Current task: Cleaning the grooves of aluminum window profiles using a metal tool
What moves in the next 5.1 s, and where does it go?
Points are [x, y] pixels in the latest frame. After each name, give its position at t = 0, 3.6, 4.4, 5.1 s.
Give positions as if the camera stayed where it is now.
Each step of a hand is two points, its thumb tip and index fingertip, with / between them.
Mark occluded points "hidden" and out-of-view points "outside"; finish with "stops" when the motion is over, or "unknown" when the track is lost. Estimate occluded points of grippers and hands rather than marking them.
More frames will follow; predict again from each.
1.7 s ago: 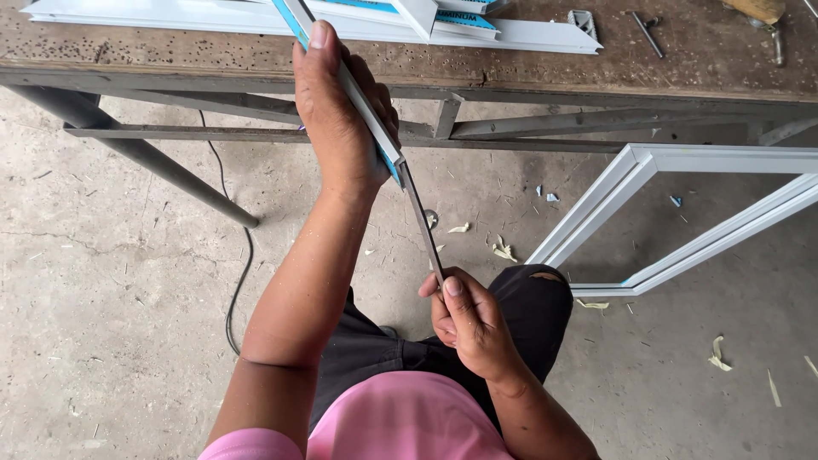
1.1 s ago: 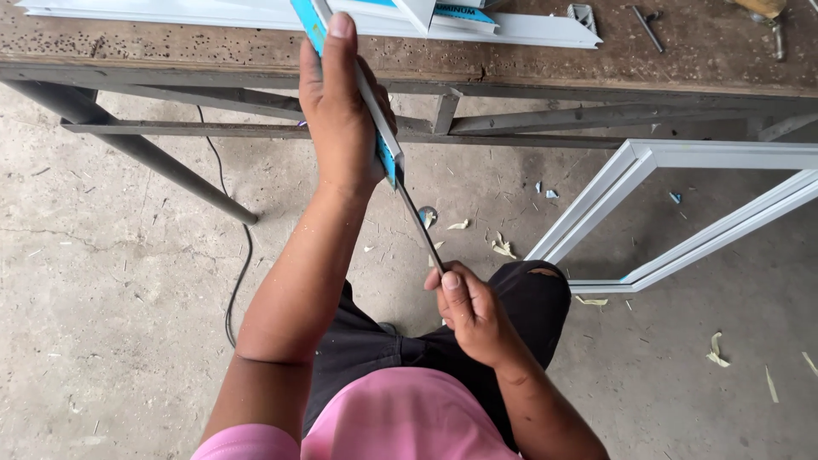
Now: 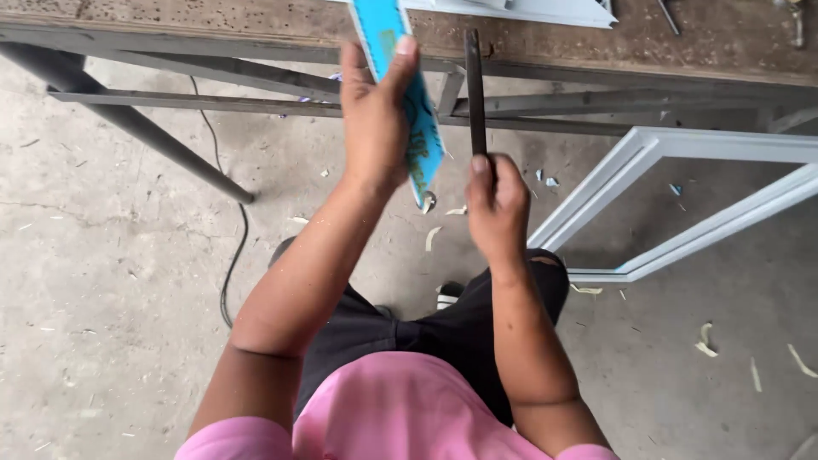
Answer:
flat metal file: [477, 105] [432, 213] [427, 214] [601, 96]
short aluminum profile with blue film: [390, 57] outside outside hidden
short aluminum profile with blue film: outside outside outside [362, 34]
left hand: [399, 40]/[386, 53] outside outside unknown
right hand: [475, 175]/[470, 194] [438, 229]/[443, 244] [426, 231]/[434, 245] [488, 177]/[504, 192]

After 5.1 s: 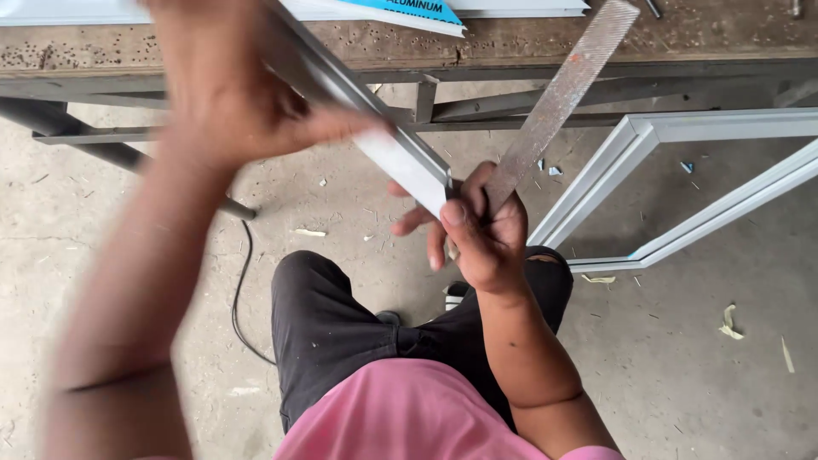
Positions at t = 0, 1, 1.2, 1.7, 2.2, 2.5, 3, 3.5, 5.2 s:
flat metal file: [560, 105] [423, 219] [413, 211] [407, 242] [436, 234] [504, 236] [484, 206] [414, 136] [420, 234]
short aluminum profile with blue film: [300, 64] [349, 75] [312, 66] [287, 56] [345, 59] [276, 41] [406, 217] [292, 95] hidden
right hand: [448, 202]/[470, 213] [441, 257]/[429, 262] [445, 256]/[440, 272] [448, 296]/[420, 314] [457, 256]/[434, 284] [513, 293]/[496, 310] [484, 242]/[521, 230] [415, 209]/[410, 200] [432, 256]/[427, 275]

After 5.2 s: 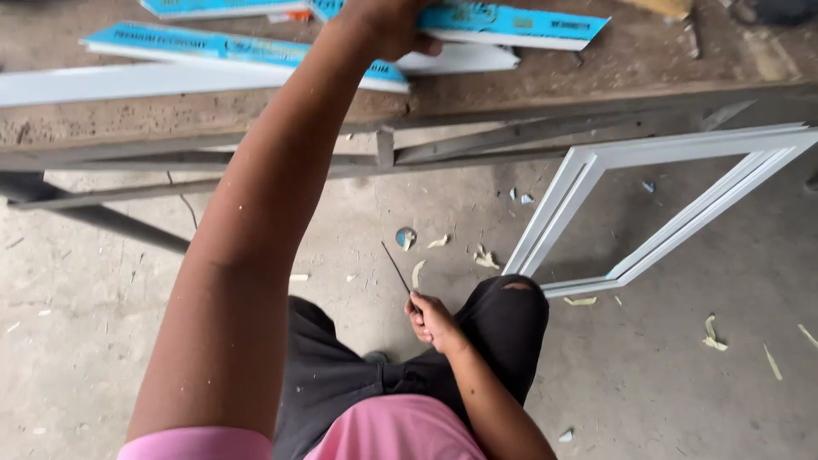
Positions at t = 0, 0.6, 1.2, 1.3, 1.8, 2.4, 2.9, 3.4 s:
flat metal file: [399, 271] [462, 264] [420, 202] [407, 214] [377, 270] [357, 286] [339, 275] [348, 280]
short aluminum profile with blue film: [243, 55] [177, 22] [279, 131] [237, 124] [218, 136] [166, 163] [153, 173] [173, 167]
right hand: [412, 292]/[408, 311] [440, 274]/[451, 273] [388, 259]/[411, 267] [405, 275]/[412, 275] [401, 310]/[403, 316] [399, 336]/[385, 351] [381, 329]/[367, 343] [386, 319]/[374, 342]

